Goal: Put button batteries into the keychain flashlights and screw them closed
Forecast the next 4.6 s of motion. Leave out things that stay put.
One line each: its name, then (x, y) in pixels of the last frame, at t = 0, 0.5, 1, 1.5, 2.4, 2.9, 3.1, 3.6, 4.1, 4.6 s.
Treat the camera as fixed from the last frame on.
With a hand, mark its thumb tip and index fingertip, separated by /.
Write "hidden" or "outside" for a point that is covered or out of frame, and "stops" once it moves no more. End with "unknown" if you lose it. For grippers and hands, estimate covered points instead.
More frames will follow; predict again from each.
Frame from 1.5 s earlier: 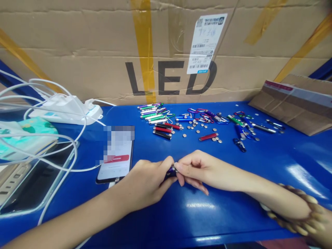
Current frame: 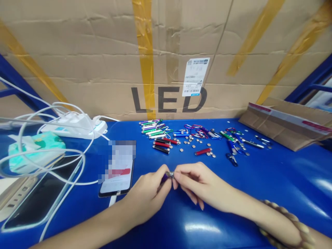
silver button battery: hidden hidden hidden hidden hidden hidden hidden hidden (186, 149) (171, 173)
left hand: (169, 178)/(170, 187) (173, 170)/(166, 183) (174, 172)/(167, 184) (173, 173)/(168, 186) (172, 172)/(167, 183) (172, 172)/(166, 183) (173, 172)/(167, 183) (173, 172)/(167, 183) (174, 174)/(168, 184) (172, 177)/(174, 178)
right hand: (174, 178)/(178, 191) (234, 121)/(235, 131) (224, 143)/(225, 150) (207, 137)/(201, 135) (212, 135)/(210, 135) (207, 134)/(203, 130) (198, 141)/(191, 135) (199, 142)/(194, 141) (188, 150)/(185, 147) (172, 178)/(172, 172)

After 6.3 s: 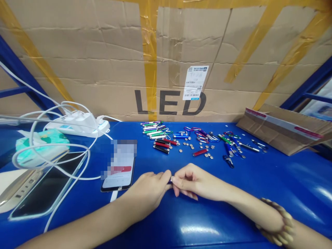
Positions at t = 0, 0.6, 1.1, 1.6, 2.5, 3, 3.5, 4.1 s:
purple flashlight body: (170, 181) (156, 167) (158, 169) (158, 169) (158, 168) (155, 166) (159, 171) (150, 162)
purple end cap with carabiner: hidden hidden hidden hidden (198, 135) (173, 158) (171, 167) (175, 170)
left hand: (161, 184)/(166, 189) (165, 166)/(160, 171) (169, 169)/(164, 174) (170, 169)/(164, 173) (170, 168)/(164, 173) (171, 167)/(165, 167) (175, 173)/(162, 178) (171, 167)/(163, 163)
right hand: (169, 183)/(177, 200) (205, 138)/(202, 135) (205, 137)/(199, 131) (205, 134)/(201, 132) (203, 135)/(201, 137) (178, 159)/(182, 160) (173, 161)/(177, 166) (169, 163)/(170, 170)

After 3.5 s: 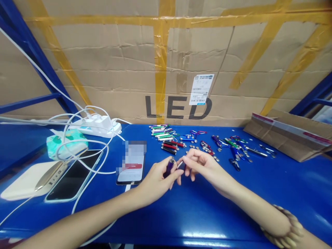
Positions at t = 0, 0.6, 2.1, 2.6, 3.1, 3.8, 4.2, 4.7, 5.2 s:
purple flashlight body: (169, 167) (161, 159) (169, 168) (172, 172) (173, 180) (172, 178) (167, 172) (162, 166) (167, 177)
purple end cap with carabiner: (180, 164) (184, 167) (178, 170) (183, 176) (184, 177) (186, 161) (182, 159) (179, 167) (181, 171)
left hand: (183, 170)/(172, 174) (179, 164)/(172, 160) (175, 167)/(173, 173) (178, 171)/(175, 177) (175, 174)/(178, 183) (178, 174)/(178, 182) (179, 171)/(174, 176) (173, 165)/(166, 171) (174, 171)/(170, 181)
right hand: (183, 157)/(186, 163) (179, 160)/(178, 167) (182, 169)/(185, 183) (186, 178)/(185, 192) (186, 180)/(181, 191) (182, 164)/(175, 168) (184, 158)/(179, 166) (183, 168)/(173, 171) (185, 174)/(172, 178)

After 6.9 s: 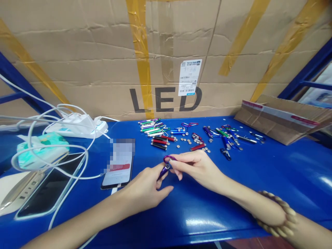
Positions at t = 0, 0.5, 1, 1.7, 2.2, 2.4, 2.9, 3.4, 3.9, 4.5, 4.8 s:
purple flashlight body: (163, 172) (163, 173) (161, 174) (156, 165) (145, 144) (142, 139) (136, 128) stops
left hand: (171, 186)/(170, 179) (169, 180)/(172, 178) (172, 174)/(174, 180) (171, 169)/(163, 174) (155, 132)/(154, 138) (152, 121)/(152, 123) (146, 123)/(142, 122) (181, 129)/(177, 126) (170, 141)/(168, 138) (164, 151)/(165, 147) (162, 141)/(160, 143)
right hand: (171, 162)/(164, 168) (170, 164)/(165, 172) (170, 164)/(169, 176) (172, 159)/(161, 156) (198, 126)/(188, 122) (198, 128)/(189, 122) (220, 117)/(213, 114) (237, 122)/(230, 118) (225, 125)/(219, 123) (215, 129)/(210, 129) (203, 135)/(195, 138)

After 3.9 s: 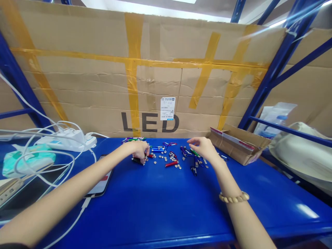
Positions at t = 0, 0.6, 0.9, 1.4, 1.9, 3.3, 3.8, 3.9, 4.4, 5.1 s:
red flashlight body: hidden (139, 159) (137, 159) (138, 159) (130, 176) (137, 167) (139, 167) (137, 167) (132, 179) (135, 175)
black flashlight body: (138, 161) (137, 162) (137, 163) (131, 172) (137, 162) stops
silver button battery: hidden hidden hidden hidden hidden hidden hidden (154, 162) (155, 162) (145, 169)
left hand: (148, 157)/(147, 154) (140, 165)/(143, 162) (141, 157)/(139, 158) (141, 163)/(143, 160) (132, 180)/(132, 180) (133, 169)/(139, 166) (139, 169)/(141, 163) (139, 170)/(141, 165) (139, 178)/(143, 176) (141, 175)/(143, 177)
right hand: (191, 145)/(187, 144) (183, 148)/(180, 148) (174, 153)/(168, 155) (164, 159)/(166, 160) (166, 160)/(167, 159) (161, 148)/(161, 152) (152, 160)/(149, 158) (159, 159)/(155, 156) (157, 161)/(158, 161) (144, 167)/(143, 170)

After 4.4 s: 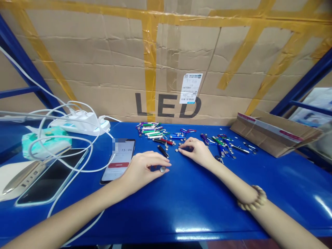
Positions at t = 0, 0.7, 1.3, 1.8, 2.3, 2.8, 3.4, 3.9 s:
red flashlight body: (158, 168) (159, 163) (164, 169) (160, 166) (157, 162) (159, 161) stops
silver button battery: (177, 150) (174, 159) (169, 168) hidden hidden hidden hidden hidden
silver button battery: hidden (176, 150) (176, 150) (176, 151) (174, 150) (165, 159) (166, 160) (166, 162)
left hand: (169, 169)/(173, 167) (169, 164)/(170, 167) (170, 173)/(172, 175) (169, 170)/(169, 172) (166, 166)/(165, 167) (166, 166)/(168, 166) stops
right hand: (180, 149)/(179, 148) (174, 156)/(171, 160) (167, 169)/(168, 168) (178, 151)/(176, 146) (175, 153)/(174, 152) (169, 162)/(166, 160) (170, 160)/(167, 158) (168, 166)/(165, 164)

